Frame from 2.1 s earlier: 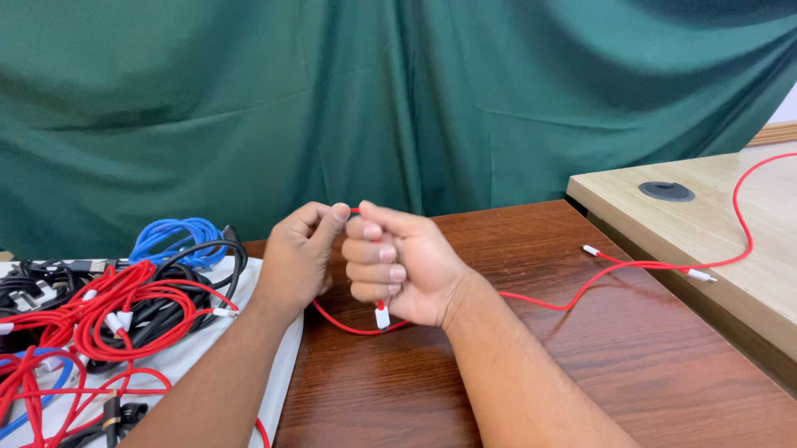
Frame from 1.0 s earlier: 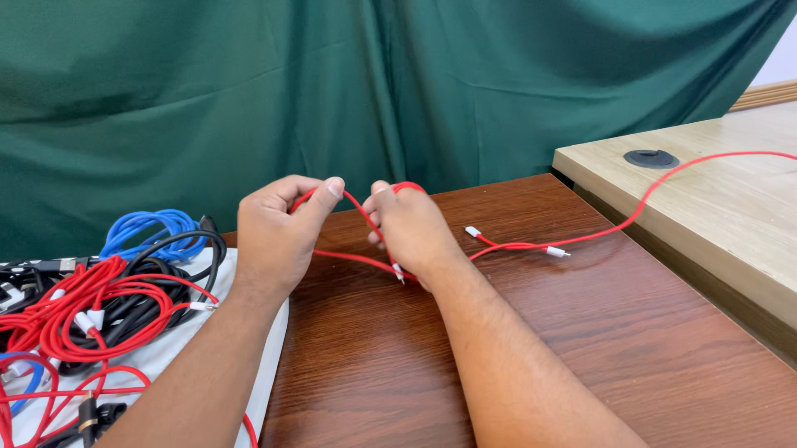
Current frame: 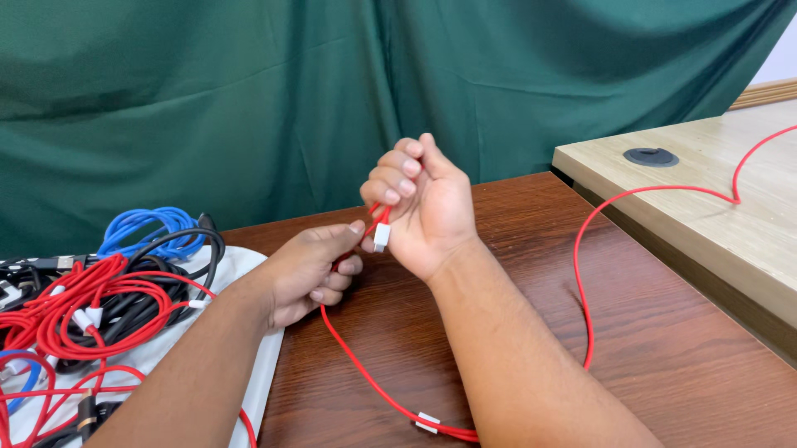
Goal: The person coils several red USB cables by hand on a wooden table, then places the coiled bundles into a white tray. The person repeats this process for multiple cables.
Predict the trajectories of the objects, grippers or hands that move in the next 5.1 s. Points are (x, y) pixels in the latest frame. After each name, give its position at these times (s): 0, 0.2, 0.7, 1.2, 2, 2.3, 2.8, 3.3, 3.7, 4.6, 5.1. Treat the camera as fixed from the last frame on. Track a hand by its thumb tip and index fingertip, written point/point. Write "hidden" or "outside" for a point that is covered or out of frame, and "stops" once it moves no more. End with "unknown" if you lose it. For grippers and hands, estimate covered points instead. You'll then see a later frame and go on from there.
red USB cable with white plugs: (369, 227) (397, 237) (424, 230) (417, 245) (434, 143) (404, 175) (370, 210) (336, 223) (378, 240) (389, 207) (355, 199)
red USB cable with white plugs: (592, 218) (590, 218) (597, 229) (618, 264) stops
left hand: (358, 227)/(363, 252) (379, 248)/(384, 268) (331, 203)/(341, 228) (333, 209)/(338, 245) (361, 224)/(337, 190) (381, 253)/(366, 227) (345, 209)/(331, 158) (371, 218)/(377, 238) (387, 235)/(384, 225) (380, 239)/(380, 249) (352, 223)/(344, 228)
right hand: (427, 132)/(417, 154) (470, 146)/(451, 155) (485, 153)/(467, 164) (447, 166)/(429, 189) (473, 128)/(446, 171) (407, 159)/(401, 207) (351, 226)/(361, 261) (351, 251)/(358, 265) (360, 204)/(363, 231) (382, 181)/(343, 190) (363, 192)/(332, 204)

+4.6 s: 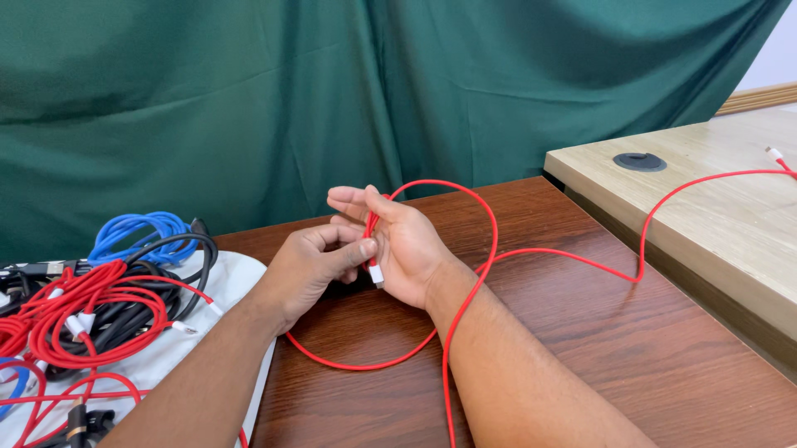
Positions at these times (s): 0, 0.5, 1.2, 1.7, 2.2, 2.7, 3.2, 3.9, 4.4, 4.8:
red USB cable with white plugs: (380, 212) (346, 205) (352, 212) (347, 211) (348, 213) (353, 214) (354, 210) (351, 209) stops
left hand: (371, 244)/(371, 254) (343, 228)/(336, 234) (335, 221)/(330, 229) (325, 217)/(325, 234) (329, 221)/(325, 236) (336, 231)/(329, 238) (337, 231)/(332, 236) (332, 227)/(327, 236) (342, 238)/(329, 232) (332, 230)/(323, 231)
right hand: (373, 187)/(334, 196) (354, 197)/(323, 209) (344, 230)/(348, 229) (332, 241)/(344, 241) (337, 238)/(347, 247) (343, 239)/(358, 249) (346, 238)/(359, 246) (346, 242)/(350, 247) (351, 241)/(355, 243) (352, 241)/(348, 246)

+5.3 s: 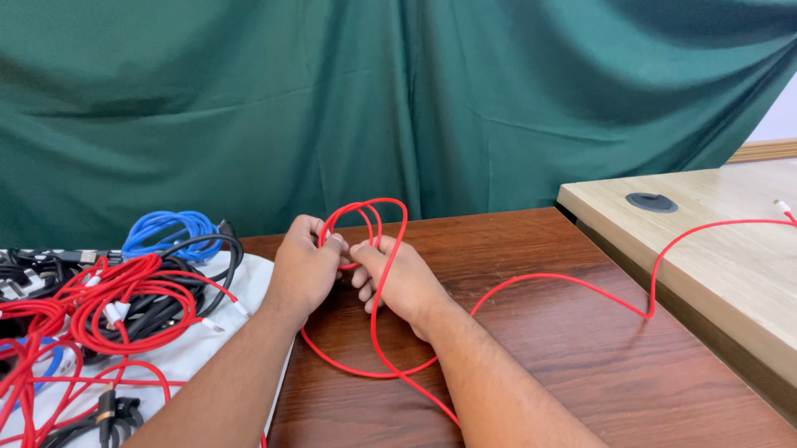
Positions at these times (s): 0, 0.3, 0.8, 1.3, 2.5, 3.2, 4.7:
red USB cable with white plugs: (355, 224) (365, 232) (369, 243) (372, 243) (374, 257) (374, 262) (362, 262)
red USB cable with white plugs: (616, 300) (616, 300) (653, 289) (707, 334) (705, 390) stops
left hand: (335, 237)/(330, 240) (348, 234)/(334, 244) (348, 245)/(354, 255) (349, 244)/(356, 256) (355, 243)/(360, 246) (349, 238)/(353, 242) (345, 253)/(348, 250)
right hand: (356, 250)/(353, 267) (381, 230)/(371, 256) (407, 232)/(393, 263) (445, 221)/(443, 242) (388, 226)/(373, 227) (384, 233)/(371, 237) (375, 215)/(366, 222)

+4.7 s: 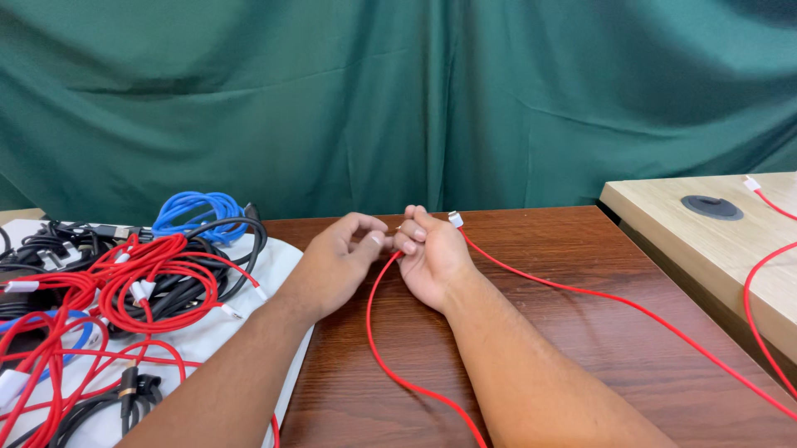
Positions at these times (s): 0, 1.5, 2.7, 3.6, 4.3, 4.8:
red USB cable with white plugs: (401, 249) (415, 301) (429, 227) (411, 307) (407, 251) (430, 241)
left hand: (385, 238)/(387, 235) (357, 213)/(351, 216) (423, 259)/(411, 249) (375, 211)/(369, 220) (405, 224)/(400, 214) (420, 259)/(425, 257)
right hand: (418, 200)/(408, 207) (395, 294)/(409, 310) (454, 173)/(459, 204) (385, 279)/(413, 297) (415, 212)/(389, 215) (440, 206)/(421, 216)

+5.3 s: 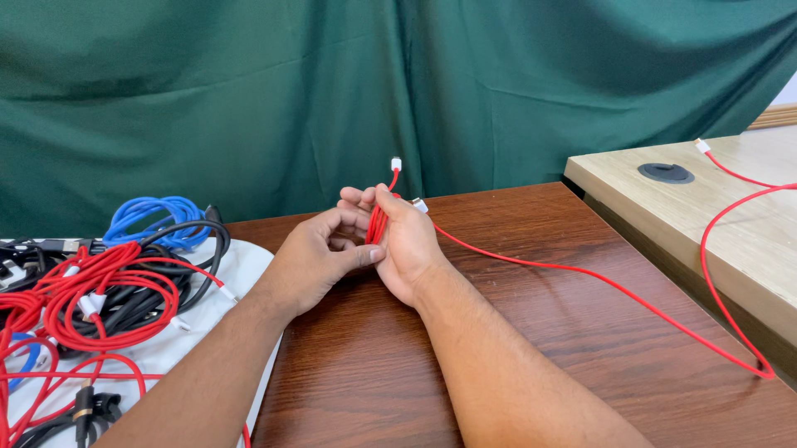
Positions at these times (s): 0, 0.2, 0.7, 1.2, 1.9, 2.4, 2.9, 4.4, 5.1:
red USB cable with white plugs: (379, 221) (367, 218) (369, 225) (363, 218) (338, 224) (333, 230) (373, 230) (335, 224) (286, 191)
left hand: (378, 252)/(374, 235) (373, 242)/(370, 241) (357, 227)/(363, 246) (368, 232)/(362, 232) (340, 230)/(334, 206) (346, 229)/(339, 214) (340, 221)/(355, 213) (356, 241)/(350, 240) (269, 176)/(252, 142)
right hand: (386, 184)/(366, 199) (370, 185)/(348, 204) (374, 188)/(361, 210) (372, 186)/(358, 199) (343, 198)/(320, 201) (340, 206)/(320, 223) (385, 195)/(371, 211) (340, 180)/(339, 216) (311, 154)/(317, 182)

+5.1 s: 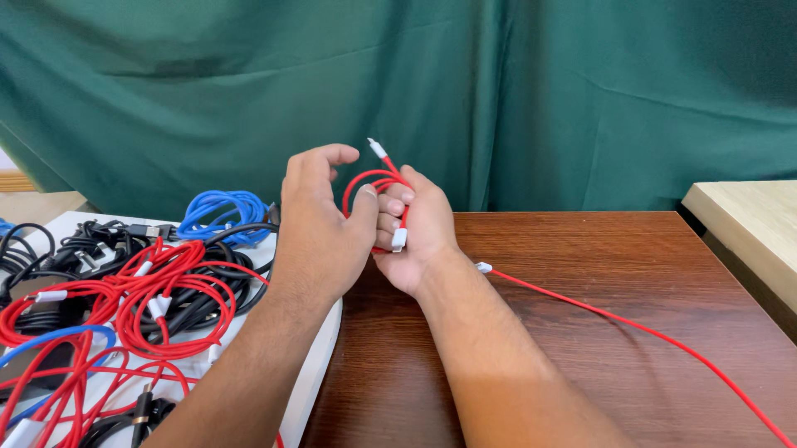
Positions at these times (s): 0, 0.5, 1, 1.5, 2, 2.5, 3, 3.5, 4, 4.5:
red USB cable with white plugs: (377, 205) (284, 215) (176, 229) (143, 242) (161, 251) (161, 251) hidden hidden hidden hidden
red USB cable with white plugs: (697, 356) (697, 356) (697, 356) (697, 356) (697, 356) (697, 356) outside outside outside outside
left hand: (366, 193)/(353, 156) (271, 182)/(271, 160) (149, 208)/(114, 177) (148, 207)/(118, 161) (339, 210)/(353, 204) (518, 281)/(529, 260) (500, 252)/(514, 281) (484, 262)/(508, 242) (476, 242)/(501, 227) (468, 207)/(484, 259)
right hand: (408, 168)/(413, 202) (298, 158)/(287, 199) (201, 219)/(203, 212) (210, 210)/(200, 203) (337, 197)/(317, 186) (426, 227)/(401, 224) (456, 280)/(444, 260) (498, 244)/(477, 249) (477, 253)/(477, 268) (467, 227)/(503, 301)

